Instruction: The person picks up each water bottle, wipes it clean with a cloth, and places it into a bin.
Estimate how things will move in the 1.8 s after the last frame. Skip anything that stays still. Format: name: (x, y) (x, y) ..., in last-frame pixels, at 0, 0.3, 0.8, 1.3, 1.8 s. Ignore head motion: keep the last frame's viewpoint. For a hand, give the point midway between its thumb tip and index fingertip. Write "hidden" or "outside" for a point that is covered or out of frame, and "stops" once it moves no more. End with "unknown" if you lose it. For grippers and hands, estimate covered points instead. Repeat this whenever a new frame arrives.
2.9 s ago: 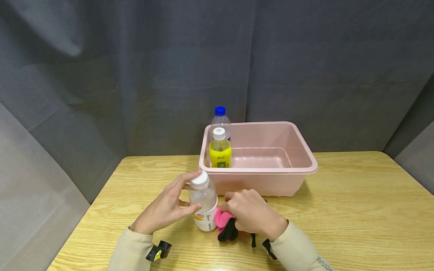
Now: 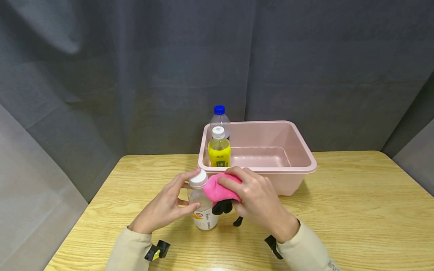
pink and black cloth: (221, 192) (220, 195) (224, 228) (225, 223) (223, 189)
right hand: (234, 184) (232, 189) (237, 216) (237, 210) (237, 182)

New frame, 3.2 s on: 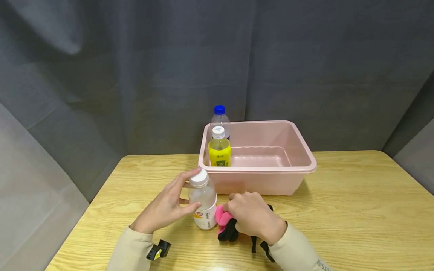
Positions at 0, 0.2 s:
pink and black cloth: (227, 222) (232, 215)
right hand: (241, 214) (248, 207)

